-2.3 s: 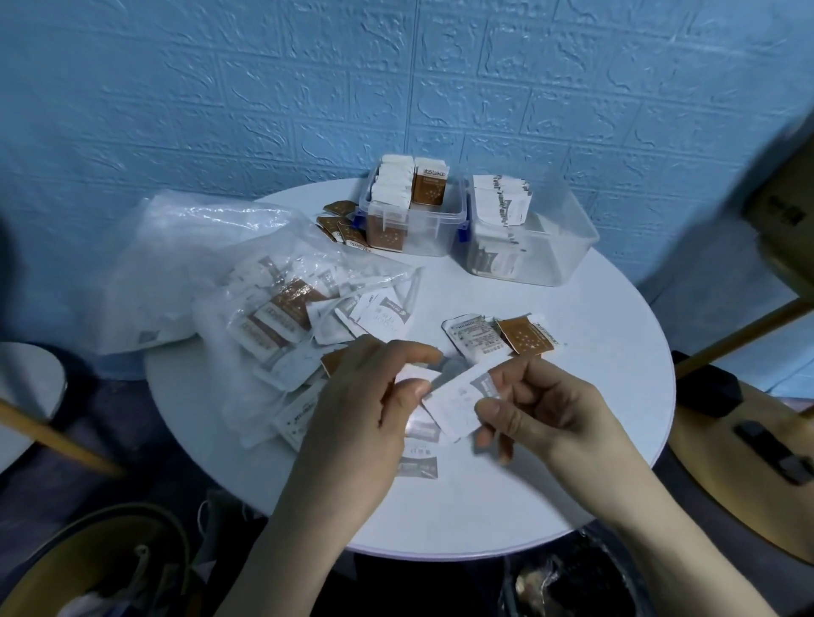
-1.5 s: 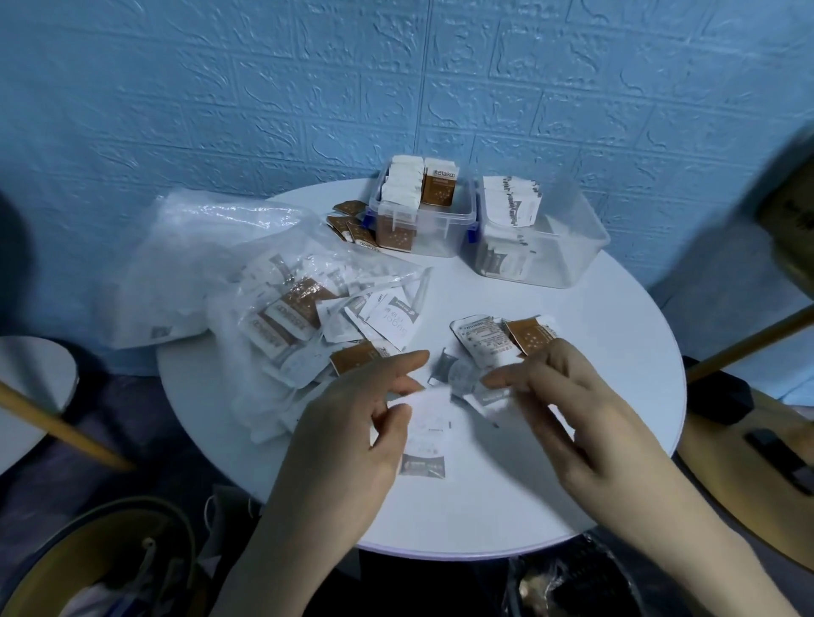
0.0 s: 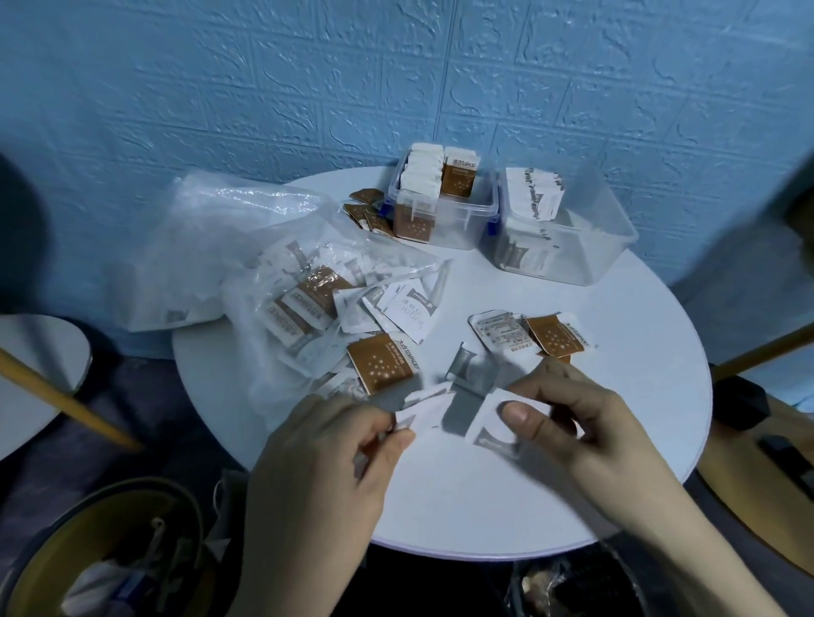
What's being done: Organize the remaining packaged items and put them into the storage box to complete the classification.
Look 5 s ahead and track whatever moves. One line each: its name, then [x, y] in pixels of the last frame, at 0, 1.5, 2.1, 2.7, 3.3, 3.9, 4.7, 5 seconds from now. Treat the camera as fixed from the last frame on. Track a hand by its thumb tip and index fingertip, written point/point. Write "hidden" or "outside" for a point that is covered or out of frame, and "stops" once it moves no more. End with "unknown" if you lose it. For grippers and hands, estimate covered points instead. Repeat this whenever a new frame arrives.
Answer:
stack of white sugar packets: [424, 411] [446, 421] [392, 372] [392, 369] [482, 426] [483, 427] [475, 421] [477, 422]
white sugar packet: [504, 422] [453, 397] hidden hidden hidden hidden hidden hidden
small bunch of white sugar packets: [407, 312] [407, 312] [397, 311] [448, 297] [522, 372] [502, 385] [534, 375] [524, 365]
left hand: [409, 432]/[387, 443] [444, 450]/[427, 398] [399, 394]/[379, 365] [392, 388]/[370, 377] [491, 447]/[451, 435] [488, 452]/[457, 428] [481, 453]/[463, 418] [481, 450]/[460, 418]
right hand: [501, 410]/[498, 419] [476, 391]/[465, 393] [422, 312]/[396, 287] [436, 303]/[444, 289] [518, 373]/[510, 344] [508, 405]/[509, 357] [530, 377]/[538, 338] [526, 366]/[526, 354]

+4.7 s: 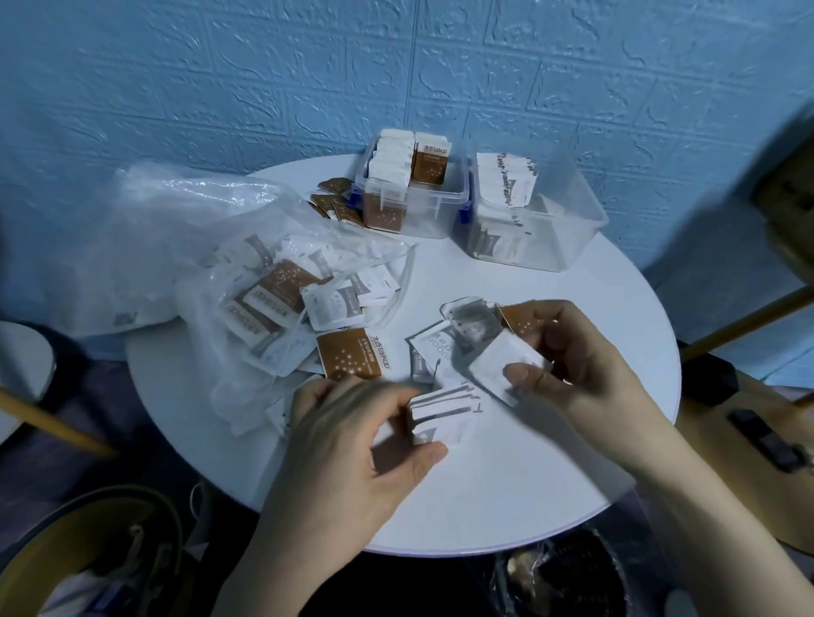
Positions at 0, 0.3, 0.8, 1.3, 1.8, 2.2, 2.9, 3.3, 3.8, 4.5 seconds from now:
stack of white sugar packets: [444, 416] [446, 417] [455, 430] [447, 420] [448, 417] [451, 416] [449, 424] [449, 418] [449, 420] [568, 233]
small bunch of white sugar packets: [505, 365] [492, 356] [465, 409] hidden hidden hidden hidden hidden hidden hidden
white sugar packet: [452, 378] [452, 378] [452, 378] [461, 380] [458, 377] [464, 394] hidden hidden hidden hidden
left hand: [449, 449]/[432, 413] [450, 445]/[429, 413] [458, 453]/[438, 408] [456, 456]/[436, 404] [455, 455]/[435, 369] [454, 444]/[432, 399] [459, 465]/[439, 411] [460, 470]/[445, 397] [450, 454]/[456, 398] [563, 249]/[590, 196]
right hand: [501, 368]/[507, 328] [495, 357]/[494, 345] [484, 411]/[479, 416] [466, 397]/[473, 373] [475, 393]/[479, 376] [517, 429]/[463, 380] [455, 450]/[446, 408] [452, 450]/[448, 410] [448, 447]/[446, 401] [565, 262]/[570, 236]

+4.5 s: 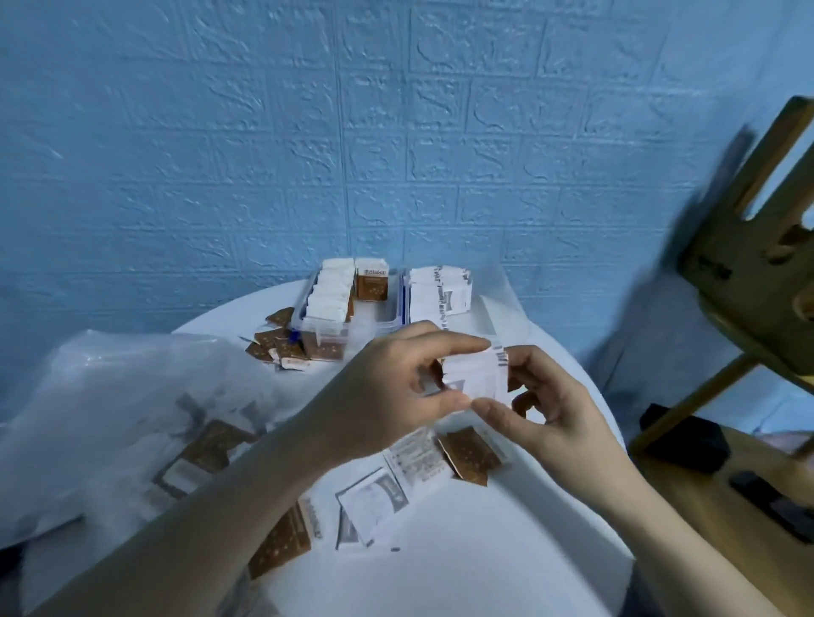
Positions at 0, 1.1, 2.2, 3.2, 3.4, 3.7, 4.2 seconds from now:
stack of white sugar packets: [476, 374] [492, 286] [457, 299] stops
left hand: [471, 394]/[488, 339] [463, 347]/[459, 317] [456, 343]/[459, 336] [416, 366]/[414, 335] [363, 447]/[362, 422] [324, 590]/[328, 556] [280, 582]/[267, 524]
right hand: [478, 404]/[480, 376] [483, 308]/[487, 284] [459, 307]/[461, 280] [459, 308]/[457, 278] [441, 381]/[438, 352] [389, 504]/[395, 470] [331, 575]/[327, 475]

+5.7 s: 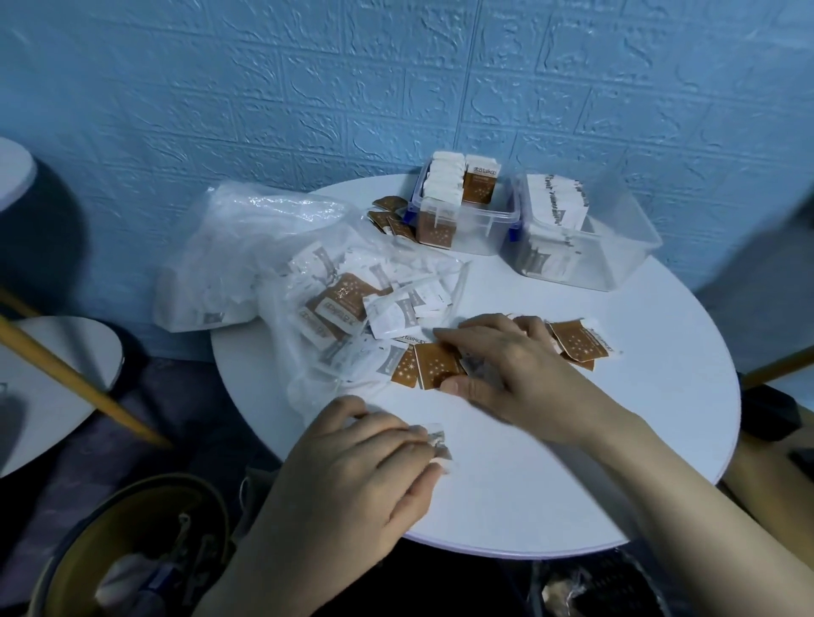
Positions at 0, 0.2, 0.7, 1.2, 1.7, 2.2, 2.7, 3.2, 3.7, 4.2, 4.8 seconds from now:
stack of brown sugar packets: [432, 448] [395, 393] [411, 375] [413, 362] [427, 372] [443, 388] [446, 398] [436, 388] [477, 420] [464, 419] [452, 416]
brown sugar packet: [440, 365] [440, 352] [488, 347] [474, 390] [450, 391] [456, 387] hidden hidden hidden hidden hidden
brown sugar packet: [581, 340] [581, 340] [581, 340] [581, 340] [581, 340] [581, 340] [596, 333] [488, 416] [490, 418] hidden hidden
left hand: [433, 458]/[430, 453] [387, 340]/[385, 368] [400, 369]/[392, 335] [419, 343]/[413, 339] [435, 384]/[429, 358] [459, 412]/[458, 357] [440, 409]/[447, 371] [446, 401]/[447, 367] [508, 456]/[503, 341] [458, 452]/[476, 374] [469, 442]/[463, 386]
right hand: [437, 379]/[430, 326] [439, 372]/[416, 312] [485, 321]/[499, 326] [479, 386]/[480, 360] [474, 408]/[503, 407] [532, 336]/[538, 332] [591, 337]/[626, 361] [491, 423]/[496, 412] [489, 446]/[507, 417] [485, 438]/[498, 425] [567, 345]/[563, 312]

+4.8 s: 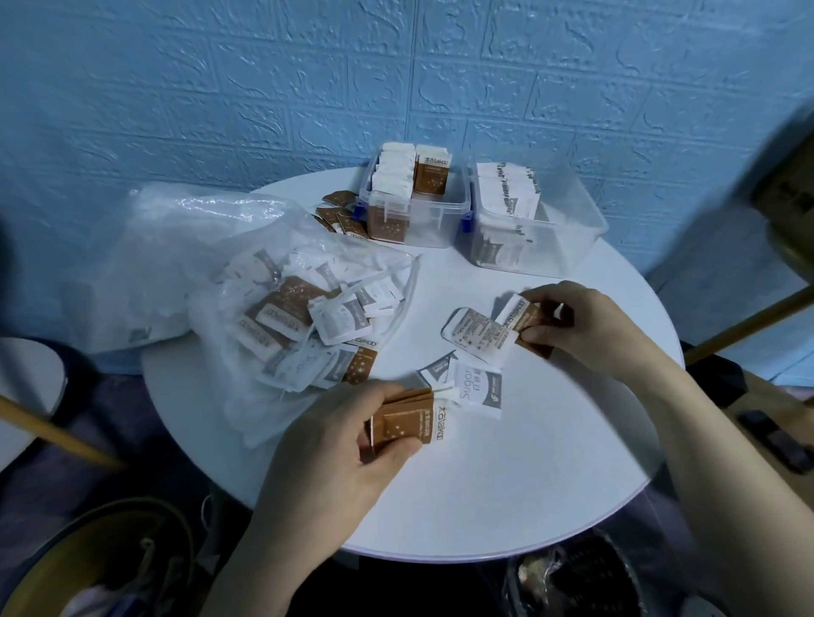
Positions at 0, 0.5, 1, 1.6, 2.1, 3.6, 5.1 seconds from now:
stack of brown sugar packets: [406, 420] [408, 415] [410, 399] [409, 416] [403, 411] [405, 407] [306, 417]
brown sugar packet: [528, 322] [523, 364] [429, 420] [411, 421] hidden hidden hidden
brown sugar packet with white printed back: [478, 335] [478, 335] [478, 335] [472, 328] [509, 360] [429, 421] hidden
brown sugar packet: [355, 365] [355, 365] [355, 365] [355, 365] [355, 365] [355, 365] [371, 347]
left hand: [423, 446]/[413, 389] [416, 440]/[412, 387] [400, 415]/[415, 382] [417, 443]/[417, 383] [410, 444]/[410, 379] [403, 449]/[412, 372] [322, 430]/[301, 386]
right hand: [523, 335]/[517, 303] [518, 374]/[553, 376] [429, 430]/[464, 438] [469, 346]/[493, 325] [527, 390]/[538, 372] [451, 424]/[454, 409] [382, 351]/[393, 339]

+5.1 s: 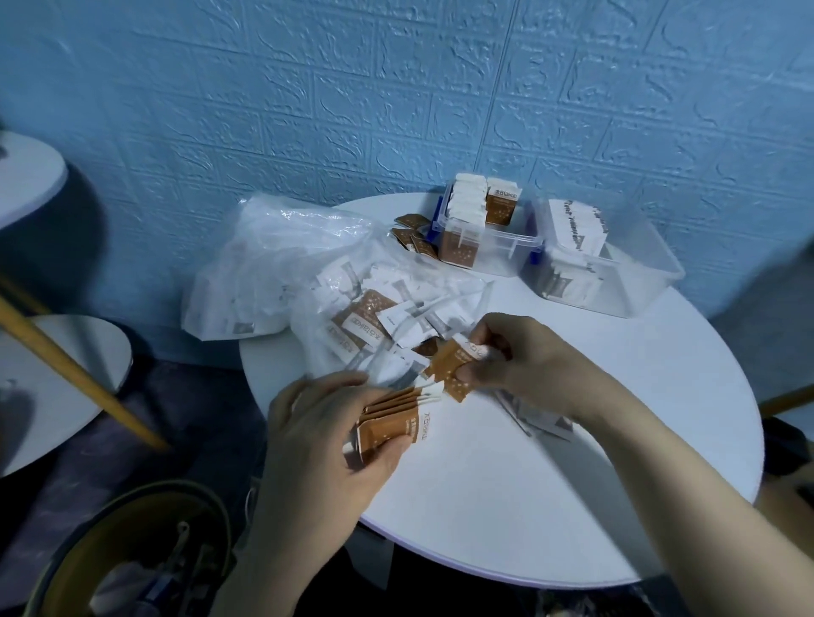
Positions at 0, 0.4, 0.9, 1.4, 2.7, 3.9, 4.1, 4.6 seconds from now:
stack of brown sugar packets: [394, 422] [434, 434] [448, 434] [459, 424] [465, 420] [526, 181] [508, 197] [499, 214]
brown sugar packet: [455, 364] [515, 432] [452, 442] hidden hidden hidden hidden hidden
left hand: [411, 436]/[389, 392] [456, 470]/[437, 410] [470, 465]/[468, 393] [463, 446]/[457, 377] [484, 448]/[453, 411] [474, 261]/[467, 226] stops
right hand: [459, 369]/[472, 359] [505, 461]/[550, 444] [462, 443]/[491, 396] [463, 449]/[474, 409] [465, 448]/[454, 400] [531, 198]/[533, 178] [517, 205]/[513, 189] [499, 214]/[499, 192]

